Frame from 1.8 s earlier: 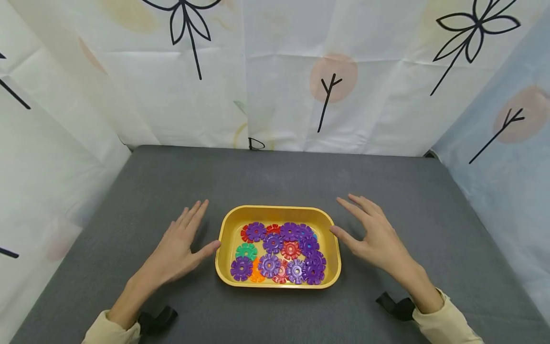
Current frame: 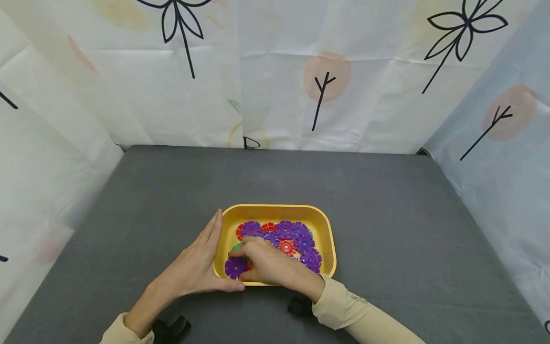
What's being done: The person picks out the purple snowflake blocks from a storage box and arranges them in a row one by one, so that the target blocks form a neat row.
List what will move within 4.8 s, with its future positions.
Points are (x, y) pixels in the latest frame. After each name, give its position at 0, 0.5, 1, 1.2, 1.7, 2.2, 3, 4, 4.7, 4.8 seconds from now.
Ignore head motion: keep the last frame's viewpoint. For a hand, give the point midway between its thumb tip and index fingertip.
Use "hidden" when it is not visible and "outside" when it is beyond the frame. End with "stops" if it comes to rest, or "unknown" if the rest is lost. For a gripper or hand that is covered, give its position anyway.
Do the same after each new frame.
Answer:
purple snowflake block: (236, 268) (239, 268) (243, 261) (259, 248) (275, 200) (270, 160) (264, 181) (268, 185) stops
right hand: (230, 270) (234, 271) (239, 264) (253, 249) (272, 202) (269, 158) (261, 180) (268, 184) (249, 193) (246, 201)

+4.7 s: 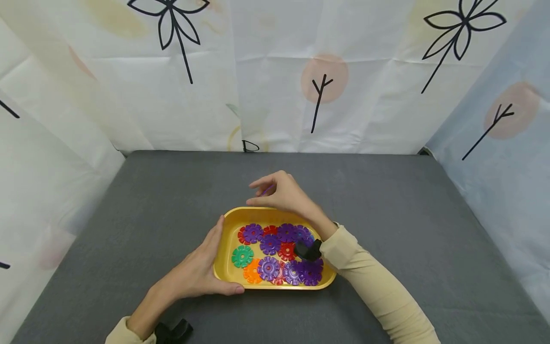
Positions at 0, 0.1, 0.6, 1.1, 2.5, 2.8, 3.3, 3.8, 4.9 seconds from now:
yellow plastic tray: (275, 248) (275, 248) (275, 248) (277, 247) (278, 247) (278, 247) (276, 247) (272, 247) (258, 248)
purple snowflake block: (268, 269) (268, 269) (268, 269) (268, 269) (262, 272) (261, 273) (262, 253) (293, 208) (290, 188)
left hand: (232, 249) (231, 249) (231, 249) (233, 248) (233, 248) (233, 248) (233, 249) (228, 249) (214, 249)
right hand: (247, 197) (244, 205) (247, 243) (262, 263) (260, 275) (258, 275) (261, 257) (292, 211) (288, 188)

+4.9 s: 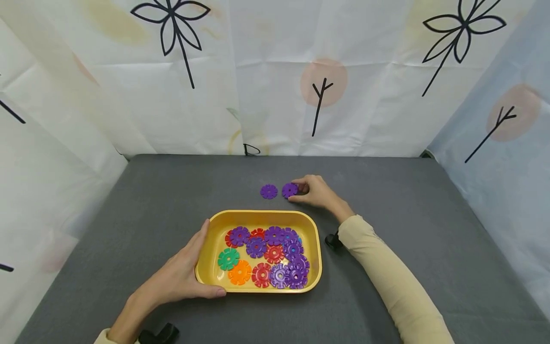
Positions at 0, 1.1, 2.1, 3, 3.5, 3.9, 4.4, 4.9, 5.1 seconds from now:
yellow plastic tray: (259, 251) (260, 250) (266, 246) stops
purple snowflake block: (256, 247) (256, 247) (256, 247) (264, 241) (263, 246) (262, 247) (287, 212) (310, 190) (310, 189)
left hand: (215, 252) (218, 251) (224, 247) (229, 246) (227, 246) (227, 246) (228, 245) (229, 243) (232, 239)
right hand: (289, 191) (288, 192) (262, 234) (259, 242) (256, 248) (255, 249) (280, 213) (305, 190) (305, 190)

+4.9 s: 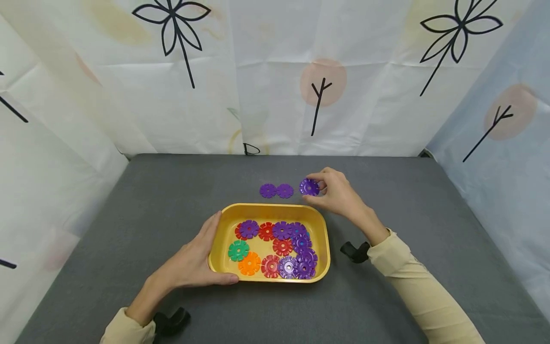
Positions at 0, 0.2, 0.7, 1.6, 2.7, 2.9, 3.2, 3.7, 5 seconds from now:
purple snowflake block: (249, 229) (249, 229) (249, 229) (249, 229) (249, 229) (248, 228) (249, 230) (248, 238) (246, 242)
left hand: (229, 241) (232, 237) (241, 217) (236, 205) stops
right hand: (305, 189) (304, 189) (298, 191) (300, 184) (235, 231) (237, 234) (241, 237) (243, 243) (244, 245)

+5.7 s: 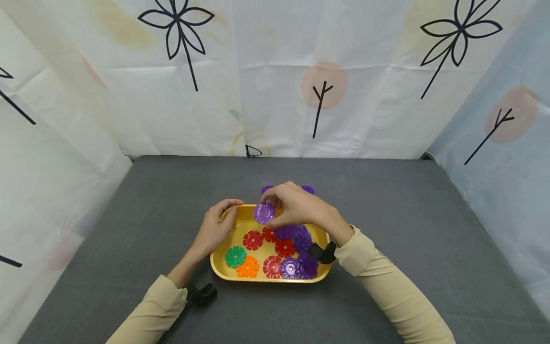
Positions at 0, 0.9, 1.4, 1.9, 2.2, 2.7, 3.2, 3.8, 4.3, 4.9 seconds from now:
purple snowflake block: (264, 213) (318, 181) (326, 191) stops
right hand: (262, 217) (317, 185) (326, 192) (323, 193) (321, 193) (308, 198) (281, 228) (273, 237) (272, 240) (272, 241)

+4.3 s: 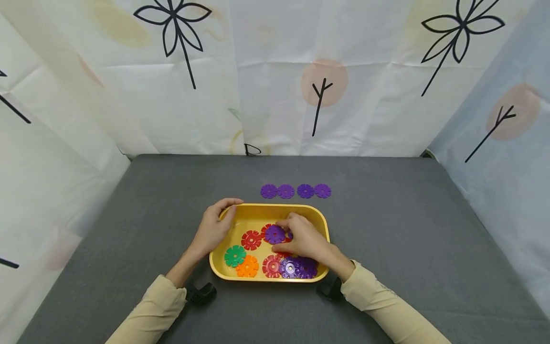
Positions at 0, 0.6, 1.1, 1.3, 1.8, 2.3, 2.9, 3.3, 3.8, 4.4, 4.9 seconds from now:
purple snowflake block: (275, 235) (274, 237) (276, 230) (281, 222) (309, 198) (330, 189) (339, 190) stops
right hand: (272, 239) (271, 240) (271, 234) (276, 225) (304, 201) (328, 191) (338, 190) (338, 191) (339, 191) (336, 188) (301, 201)

